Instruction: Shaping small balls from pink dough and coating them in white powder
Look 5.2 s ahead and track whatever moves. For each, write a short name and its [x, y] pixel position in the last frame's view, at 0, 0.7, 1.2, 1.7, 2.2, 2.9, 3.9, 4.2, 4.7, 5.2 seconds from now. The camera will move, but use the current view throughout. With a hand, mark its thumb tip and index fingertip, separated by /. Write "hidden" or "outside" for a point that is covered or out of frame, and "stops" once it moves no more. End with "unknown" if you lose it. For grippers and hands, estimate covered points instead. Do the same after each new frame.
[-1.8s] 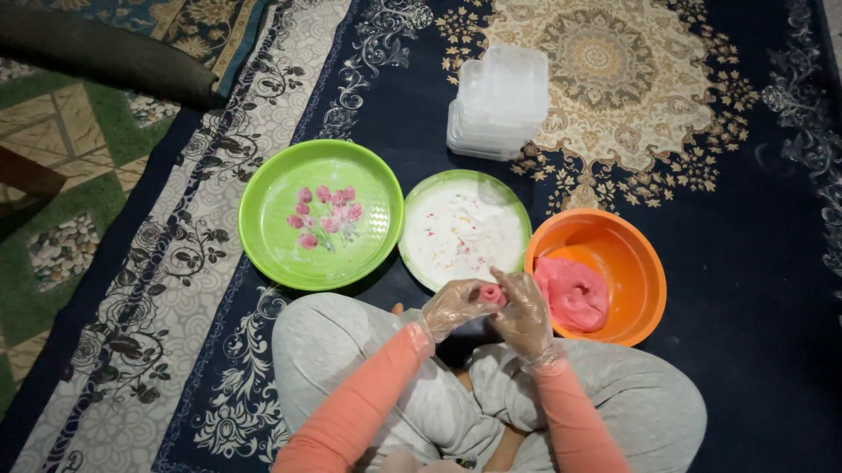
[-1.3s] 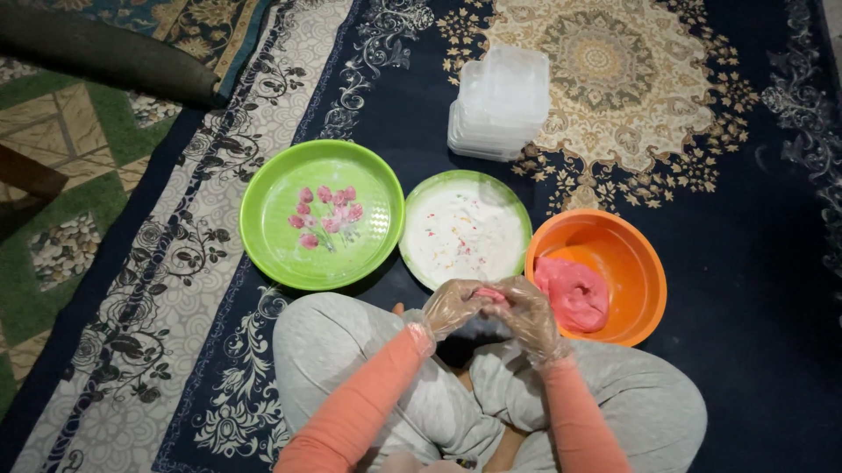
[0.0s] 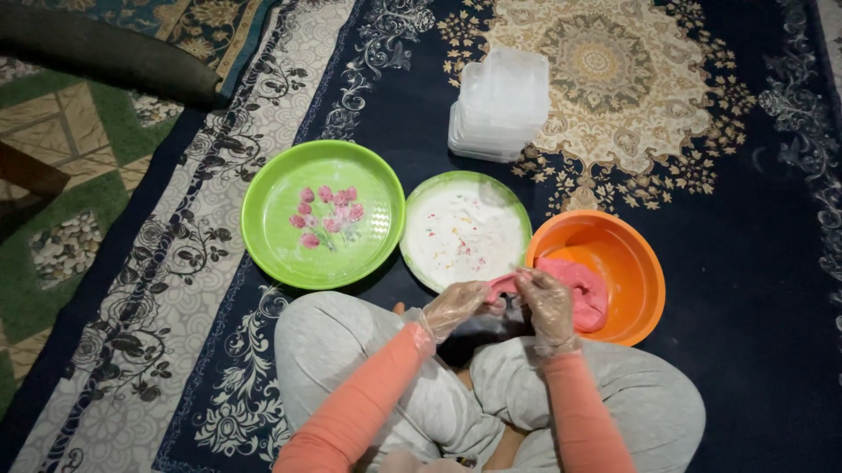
small piece of pink dough: [503, 284] [476, 278] [488, 300] [498, 298] [509, 296] [488, 282] [497, 297] [506, 300] [514, 295] [497, 279]
left hand: [484, 289]/[488, 295] [491, 284]/[478, 285] [496, 299]/[499, 299] [490, 304]/[492, 309] [495, 307]/[491, 320] [498, 285]/[499, 293] [497, 298]/[501, 309] [489, 306]/[494, 316] [495, 307]/[499, 316] [484, 286]/[500, 293]
right hand: [518, 273]/[521, 266] [486, 294]/[488, 275] [476, 309]/[482, 281] [508, 287]/[511, 283] [530, 276]/[530, 274] [505, 293]/[497, 274] [495, 305]/[500, 293] [520, 287]/[522, 284] [543, 274]/[540, 272] [519, 285]/[518, 263]

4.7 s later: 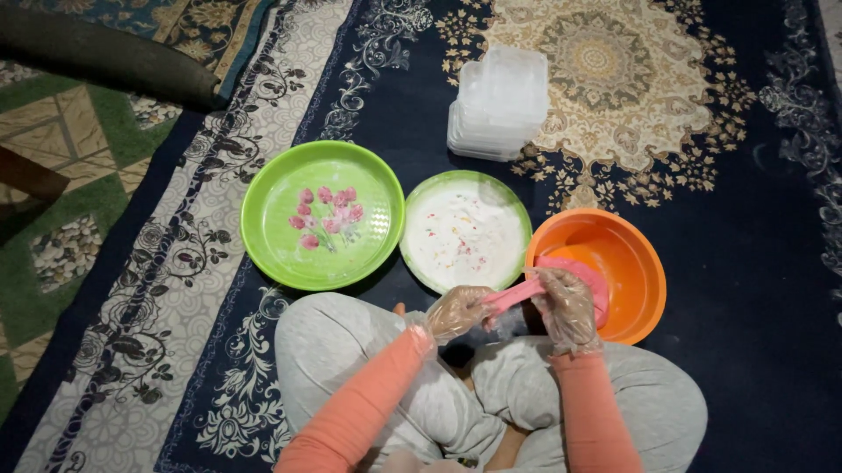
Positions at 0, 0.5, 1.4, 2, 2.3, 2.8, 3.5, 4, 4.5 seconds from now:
small piece of pink dough: [513, 294] [496, 279] [487, 287] [497, 296] [504, 294] [501, 293] [484, 282] [488, 292] [500, 292]
left hand: [494, 306]/[498, 315] [483, 286]/[499, 292] [491, 292]/[495, 288] [496, 301]/[503, 307] [492, 302]/[494, 315] [500, 300]/[499, 309] [498, 280]/[496, 293] [496, 292]/[500, 293] [492, 297]/[497, 300]
right hand: [542, 273]/[539, 271] [518, 284]/[516, 262] [483, 301]/[502, 264] [498, 296]/[504, 289] [514, 283]/[520, 277] [519, 284]/[522, 277] [493, 293]/[496, 268] [479, 305]/[483, 282] [513, 280]/[516, 279]

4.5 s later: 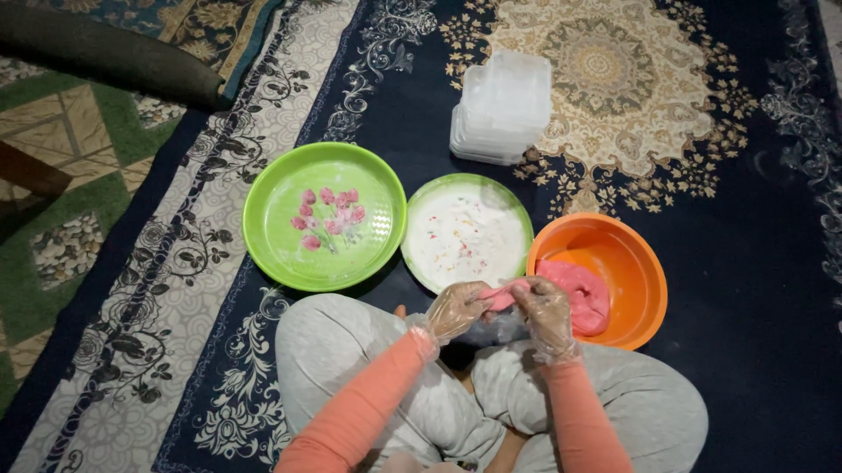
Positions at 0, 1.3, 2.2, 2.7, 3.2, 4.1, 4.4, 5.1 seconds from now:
small piece of pink dough: [501, 296] [482, 279] [497, 294] [510, 291] [512, 290] [481, 274] [493, 283] [499, 291]
left hand: [494, 300]/[499, 303] [493, 280]/[487, 294] [490, 293]/[501, 292] [494, 298]/[499, 303] [499, 298]/[496, 305] [493, 285]/[493, 284] [500, 289]/[496, 296] [487, 294]/[494, 298]
right hand: [515, 284]/[518, 282] [492, 292]/[489, 280] [485, 297]/[495, 289] [535, 273]/[527, 278] [535, 273]/[533, 272] [495, 298]/[493, 271] [497, 294]/[513, 265] [496, 289]/[500, 287]

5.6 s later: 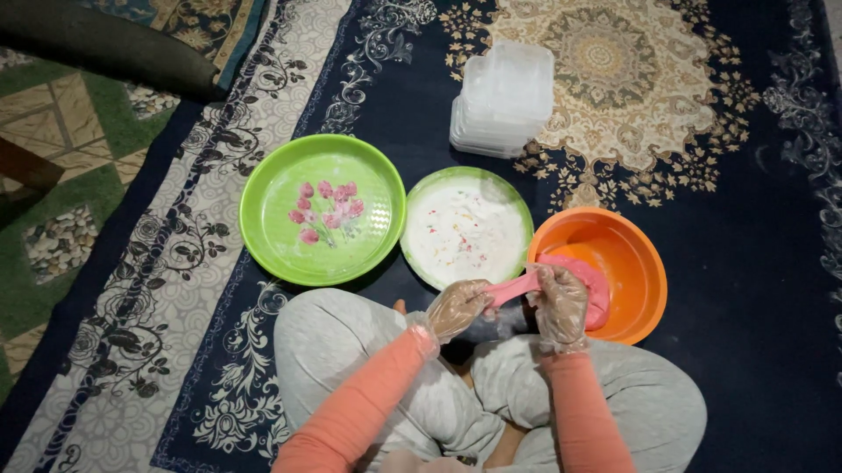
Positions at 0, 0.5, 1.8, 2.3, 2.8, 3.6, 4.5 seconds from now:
small piece of pink dough: [512, 288] [502, 274] [496, 291] [498, 289] [489, 279] [469, 273] [495, 297]
left hand: [490, 294]/[496, 304] [483, 278]/[501, 280] [480, 294]/[493, 293] [483, 292]/[481, 305] [469, 280]/[468, 295] [478, 272]/[478, 282] [489, 292]/[491, 302]
right hand: [539, 268]/[537, 269] [528, 279]/[529, 257] [486, 293]/[496, 284] [521, 273]/[507, 281] [517, 273]/[513, 265] [483, 289]/[484, 270] [490, 292]/[496, 288]

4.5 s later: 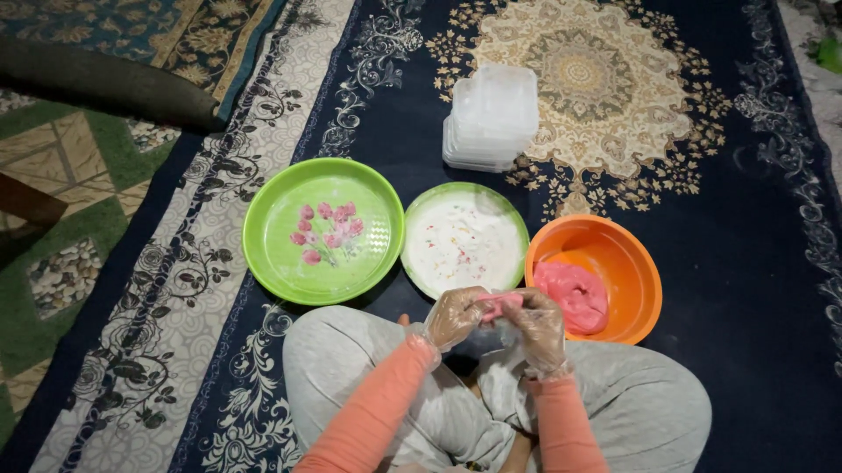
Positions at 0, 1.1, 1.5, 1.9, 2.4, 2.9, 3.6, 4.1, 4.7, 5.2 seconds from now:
small piece of pink dough: [499, 304] [499, 284] [494, 282] [481, 282] [485, 297] [500, 299] [500, 286] [488, 289] [486, 300] [499, 296]
left hand: [493, 299]/[495, 309] [482, 279]/[491, 275] [479, 279]/[492, 276] [488, 285]/[492, 279] [491, 298]/[494, 300] [490, 305]/[497, 307] [485, 297]/[497, 288] [493, 297]/[500, 291] [483, 297]/[489, 299] [482, 293]/[488, 298]
right hand: [494, 299]/[500, 295] [519, 288]/[544, 262] [509, 288]/[527, 269] [490, 289]/[499, 270] [479, 307]/[483, 289] [515, 290]/[521, 289] [522, 296]/[526, 274] [491, 298]/[509, 271] [487, 301]/[487, 291] [519, 289]/[523, 284]

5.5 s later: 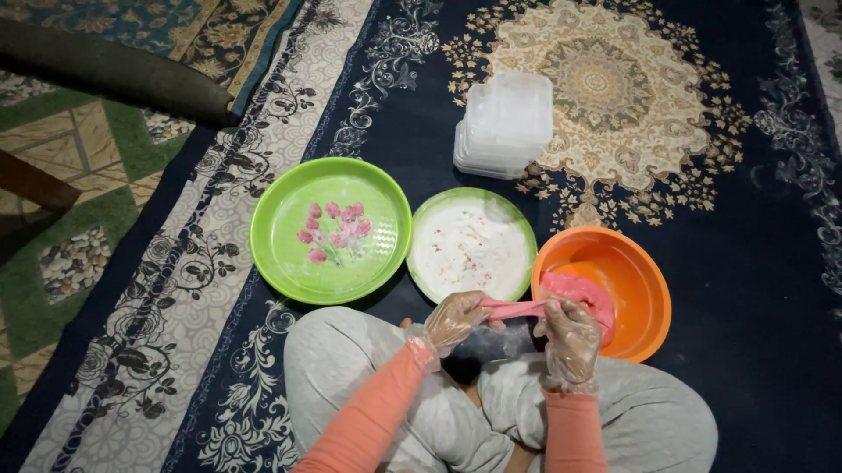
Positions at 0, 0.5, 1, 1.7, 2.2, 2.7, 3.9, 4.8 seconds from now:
small piece of pink dough: [514, 309] [512, 295] [500, 303] [490, 309] [503, 305] [509, 302] [490, 297] [503, 305]
left hand: [490, 309]/[496, 314] [498, 300]/[508, 297] [504, 307]/[505, 296] [488, 308]/[492, 308] [484, 299]/[492, 299] [485, 294]/[490, 298] [494, 296]/[504, 293] [487, 293]/[494, 302]
right hand: [548, 301]/[552, 299] [534, 311]/[545, 287] [499, 306]/[523, 287] [483, 313]/[488, 299] [520, 307]/[524, 301] [539, 308]/[543, 295] [486, 313]/[520, 282] [524, 305]/[526, 297]

